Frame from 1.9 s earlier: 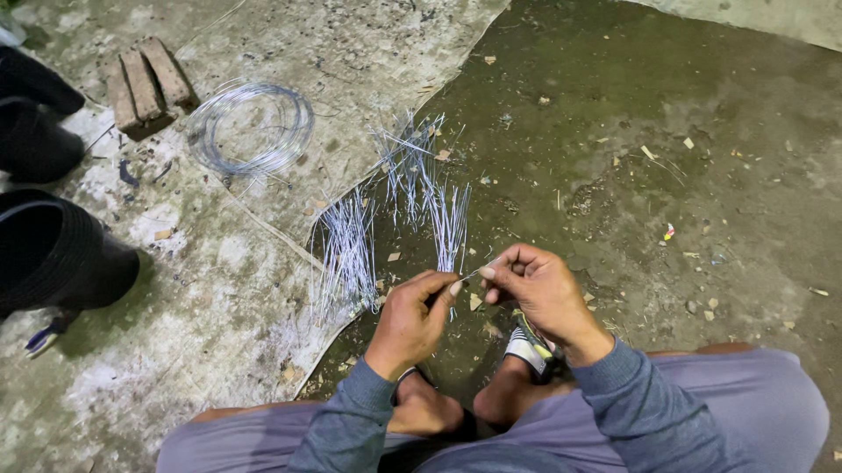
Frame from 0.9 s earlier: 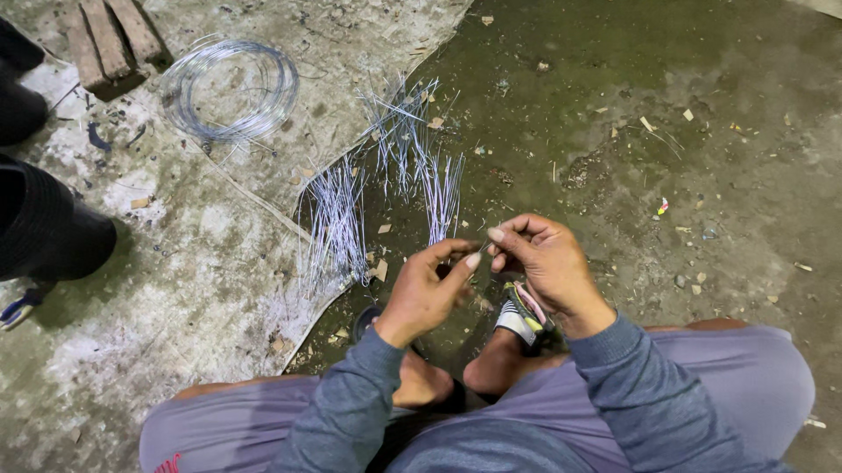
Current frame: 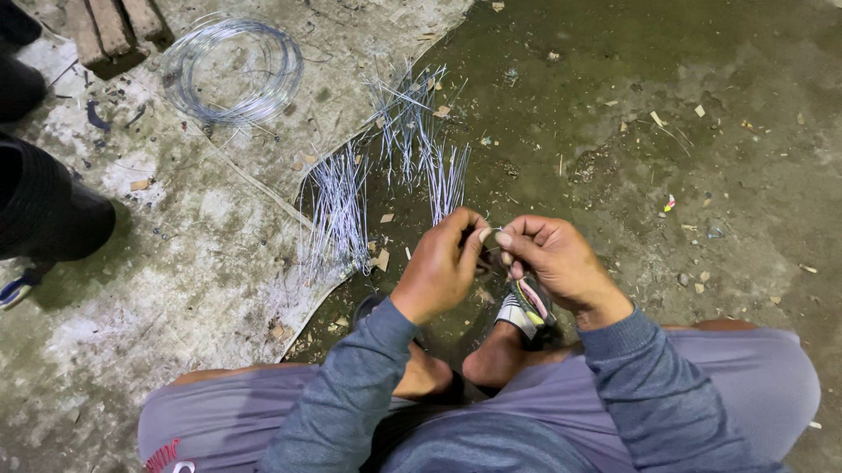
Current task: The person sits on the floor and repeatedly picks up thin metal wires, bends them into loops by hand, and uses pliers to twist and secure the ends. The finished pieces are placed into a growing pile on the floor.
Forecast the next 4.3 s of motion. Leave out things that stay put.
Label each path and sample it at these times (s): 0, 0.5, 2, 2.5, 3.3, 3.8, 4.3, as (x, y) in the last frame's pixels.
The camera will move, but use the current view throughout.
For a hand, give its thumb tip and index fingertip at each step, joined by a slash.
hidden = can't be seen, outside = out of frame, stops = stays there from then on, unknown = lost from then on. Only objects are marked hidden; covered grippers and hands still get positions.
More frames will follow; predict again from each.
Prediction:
thin wire bundle with looped end: (489, 236) (480, 270) (511, 243) (502, 251) (506, 252) (503, 258) (487, 252)
left hand: (483, 234)/(481, 231) (486, 229)/(491, 234) (494, 262)/(512, 271) (475, 278)/(498, 285) (473, 281)/(492, 293) (470, 285)/(484, 300) (448, 290)/(453, 309)
right hand: (503, 238)/(500, 246) (510, 227)/(505, 229) (577, 174)/(573, 174) (589, 150)/(589, 159) (608, 146)/(604, 153) (611, 140)/(607, 153) (562, 186)/(542, 181)

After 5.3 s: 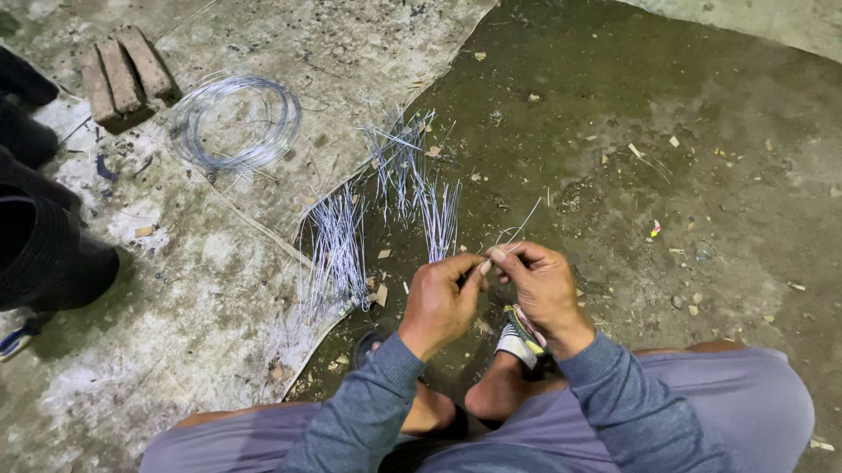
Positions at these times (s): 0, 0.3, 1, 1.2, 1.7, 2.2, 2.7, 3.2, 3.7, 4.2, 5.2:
thin wire bundle with looped end: (483, 264) (479, 259) (467, 275) (458, 275) (452, 282) (464, 301) (466, 299) (463, 299) (478, 316) (468, 302) (476, 310)
left hand: (481, 269)/(486, 263) (475, 273)/(476, 252) (463, 284)/(463, 271) (456, 284)/(456, 276) (448, 288)/(447, 278) (460, 310)/(463, 300) (459, 311)/(460, 299) (461, 307)/(459, 296) (469, 324)/(471, 313) (460, 310)/(463, 300) (463, 320)/(468, 309)
right hand: (499, 255)/(491, 256) (493, 255)/(486, 257) (505, 252)/(511, 238) (501, 268)/(499, 261) (461, 327)/(456, 309) (481, 297)/(468, 295) (488, 296)/(482, 286) (495, 308)/(488, 293) (483, 288)/(472, 287) (503, 331)/(494, 323) (505, 316)/(499, 304)

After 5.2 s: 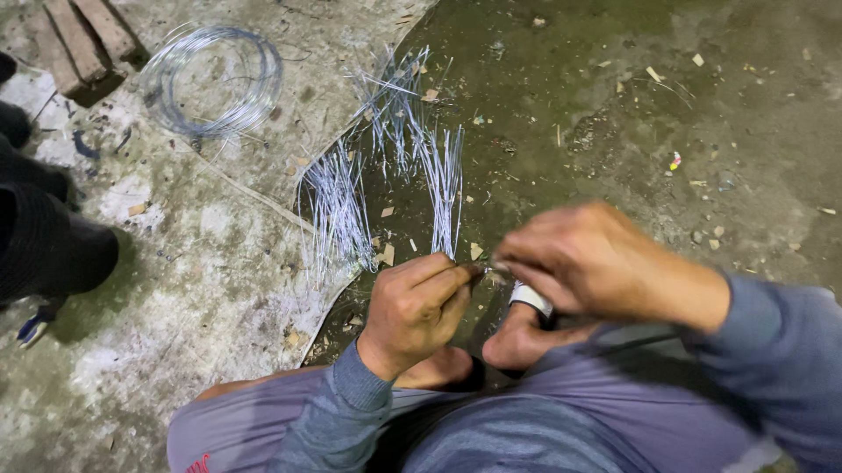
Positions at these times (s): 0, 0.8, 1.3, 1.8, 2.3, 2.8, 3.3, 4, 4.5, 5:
thin wire bundle with looped end: (483, 269) (467, 258) (480, 281) (464, 260) (474, 288) (462, 262) (484, 308) (442, 277) (461, 278) (461, 245)
left hand: (469, 281)/(474, 270) (460, 263)/(460, 254) (466, 292)/(469, 279) (455, 266)/(457, 255) (462, 295)/(464, 285) (454, 274)/(459, 259) (471, 318)/(477, 307) (430, 291)/(436, 272) (453, 287)/(456, 281) (450, 266)/(440, 246)
right hand: (516, 273)/(509, 260) (499, 286)/(497, 272) (497, 256)/(489, 256) (497, 278)/(492, 270) (484, 272)/(478, 276) (489, 281)/(482, 281) (491, 290)/(493, 294) (530, 290)/(518, 295) (507, 254)/(508, 274) (497, 240)/(508, 234)

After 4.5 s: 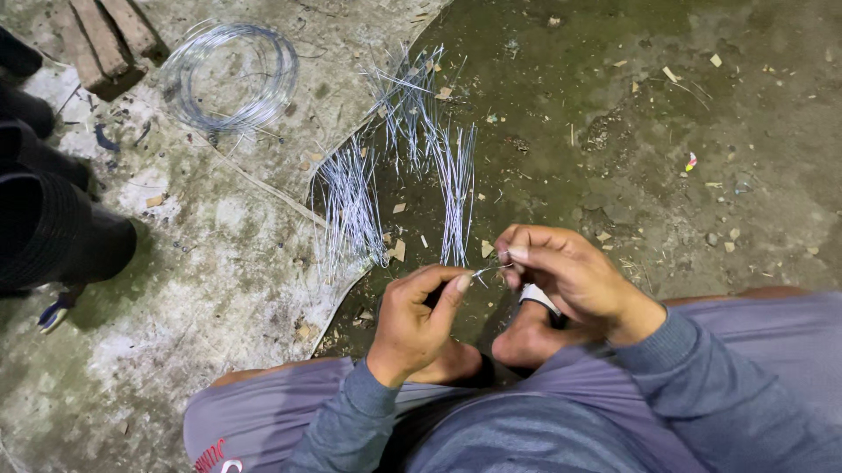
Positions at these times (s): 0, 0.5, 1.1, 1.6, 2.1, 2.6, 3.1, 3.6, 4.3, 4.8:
thin wire bundle with looped end: (474, 273) (475, 240) (382, 211) (382, 196) (380, 173) (411, 164) (420, 168) (416, 162) (537, 151) (518, 152)
pliers with taped green and pink handles: (546, 260) (546, 260) (542, 270) (541, 272) (494, 220) (447, 250) (452, 254) (450, 254) (487, 224) (484, 235)
left hand: (466, 282)/(468, 276) (463, 261)/(454, 241) (414, 252)/(424, 250) (410, 251)/(420, 243) (415, 254)/(412, 238) (432, 264)/(428, 250) (440, 265)/(436, 266) (436, 263)/(434, 256) (457, 275)/(451, 260) (445, 271)/(439, 256)
right hand: (520, 251)/(521, 270) (511, 236)/(522, 230) (498, 264)/(507, 228) (551, 293)/(569, 277) (533, 242)/(535, 228) (510, 267)/(505, 239) (510, 273)/(506, 248) (505, 264)/(503, 250) (483, 260)/(480, 257) (487, 272)/(484, 270)

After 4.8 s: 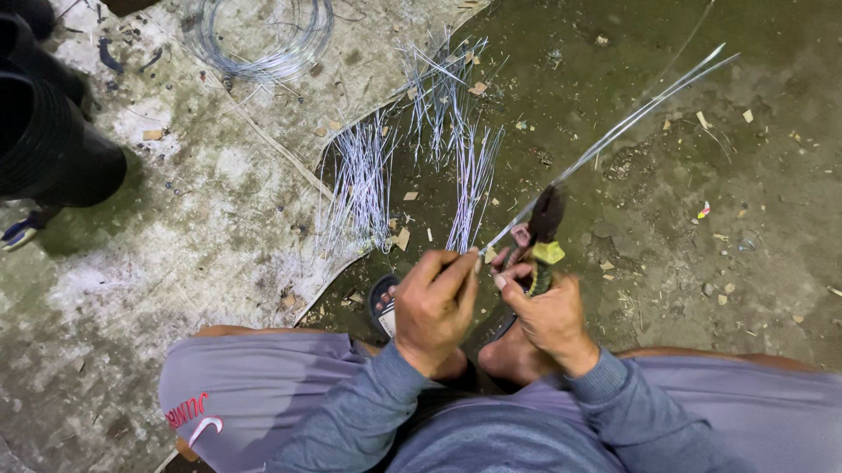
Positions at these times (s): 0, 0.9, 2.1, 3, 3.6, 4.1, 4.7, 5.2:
thin wire bundle with looped end: (579, 164) (550, 174) (545, 160) (547, 174) (542, 193) (550, 205) (546, 193) (569, 193)
pliers with taped green and pink handles: (539, 243) (515, 295) (521, 297) (520, 299) (522, 302) (522, 301) (519, 294) (519, 294)
left hand: (474, 270)/(472, 253) (466, 263)/(465, 250) (472, 264)/(476, 264) (468, 262)/(477, 265) (467, 262)/(479, 272) (469, 264)/(480, 274) (472, 265)/(471, 251) (470, 261)/(475, 258)
right hand: (505, 277)/(501, 274) (508, 326)/(504, 305) (515, 327)/(509, 314) (514, 331)/(504, 317) (514, 327)/(516, 310) (514, 328)/(513, 298) (512, 323)/(512, 298) (515, 325)/(514, 306)

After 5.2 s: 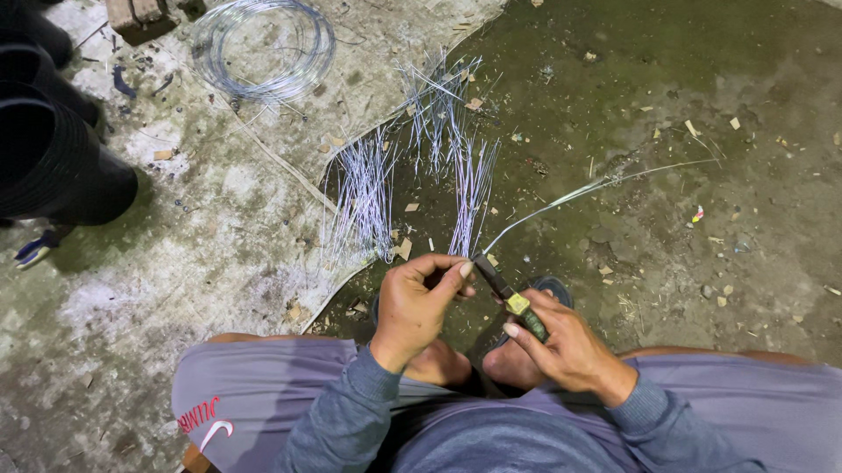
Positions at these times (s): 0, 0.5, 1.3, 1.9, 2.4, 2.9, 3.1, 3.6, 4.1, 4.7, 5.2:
thin wire bundle with looped end: (559, 201) (553, 208) (544, 207) (598, 185) (564, 193) (562, 185) (547, 186) (522, 174) (516, 184) (546, 197) (422, 173)
pliers with taped green and pink handles: (516, 301) (515, 302) (519, 306) (525, 314) (521, 310) (524, 316) (521, 314) (520, 309) (520, 311) (523, 305) (526, 254)
left hand: (466, 268)/(471, 266) (462, 270)/(471, 268) (469, 283)/(474, 277) (472, 289)/(481, 288) (471, 283)/(478, 279) (473, 289)/(480, 284) (476, 289)/(476, 285) (466, 283)/(469, 281) (470, 287)/(470, 288) (470, 287)/(465, 283) (429, 244)/(429, 246)
right hand: (513, 331)/(512, 313) (511, 335)/(506, 316) (512, 333)/(511, 317) (517, 331)/(512, 308) (517, 338)/(512, 311) (518, 338)/(515, 308) (519, 339)/(516, 319) (521, 339)/(510, 318) (523, 337)/(515, 315) (525, 330)/(520, 315) (522, 274)/(542, 271)

